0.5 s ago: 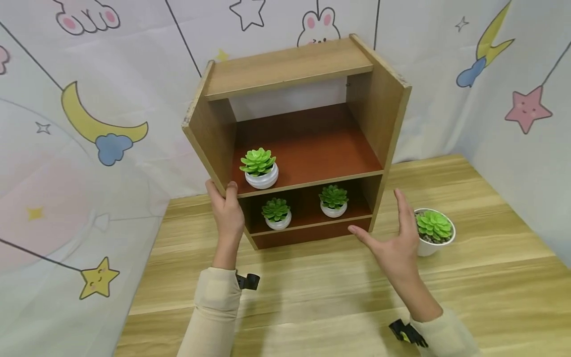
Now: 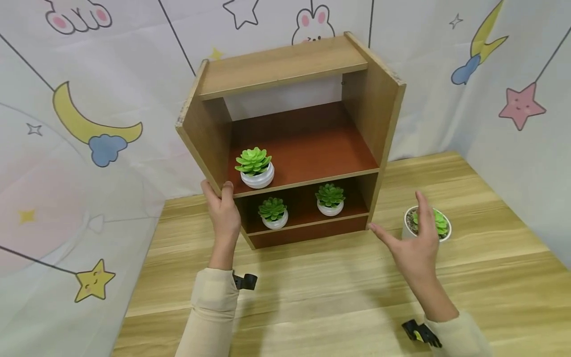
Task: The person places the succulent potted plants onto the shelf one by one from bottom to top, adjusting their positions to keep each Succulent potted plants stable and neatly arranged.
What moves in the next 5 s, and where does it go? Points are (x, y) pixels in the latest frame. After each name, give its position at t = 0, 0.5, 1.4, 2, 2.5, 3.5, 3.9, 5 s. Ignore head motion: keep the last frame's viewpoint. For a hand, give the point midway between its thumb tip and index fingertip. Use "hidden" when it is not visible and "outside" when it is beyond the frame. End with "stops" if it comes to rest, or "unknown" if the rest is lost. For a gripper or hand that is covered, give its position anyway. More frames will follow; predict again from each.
right hand: (386, 209) (411, 210) (428, 218) (425, 222) (418, 222) (416, 225) (415, 227) (420, 219)

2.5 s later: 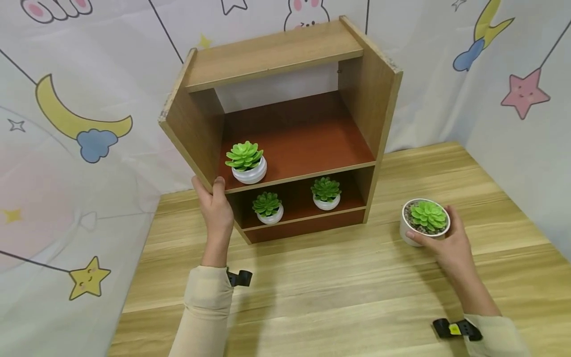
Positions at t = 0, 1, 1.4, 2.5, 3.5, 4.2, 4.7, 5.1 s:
succulent in large white tapered pot with pebbles: (425, 221) (425, 222) (423, 222) (428, 214) (427, 207) (396, 202) (386, 202) (380, 204)
right hand: (417, 216) (415, 219) (414, 221) (418, 213) (420, 208) (391, 204) (384, 205) (379, 206)

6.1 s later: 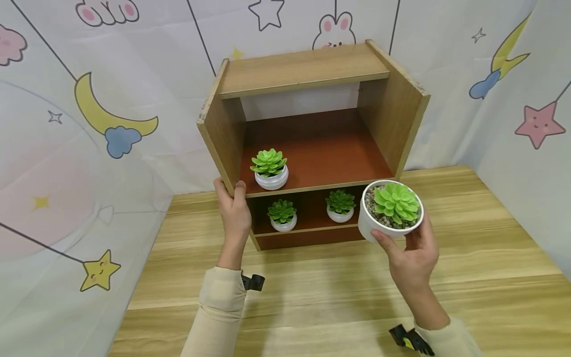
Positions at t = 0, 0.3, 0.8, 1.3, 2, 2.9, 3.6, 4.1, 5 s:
succulent in large white tapered pot with pebbles: (391, 210) (391, 209) (390, 207) (387, 203) (383, 201) (383, 189) (373, 170) (367, 156) (353, 148)
right hand: (382, 212) (383, 209) (381, 206) (378, 205) (375, 206) (374, 195) (365, 174) (359, 157) (347, 146)

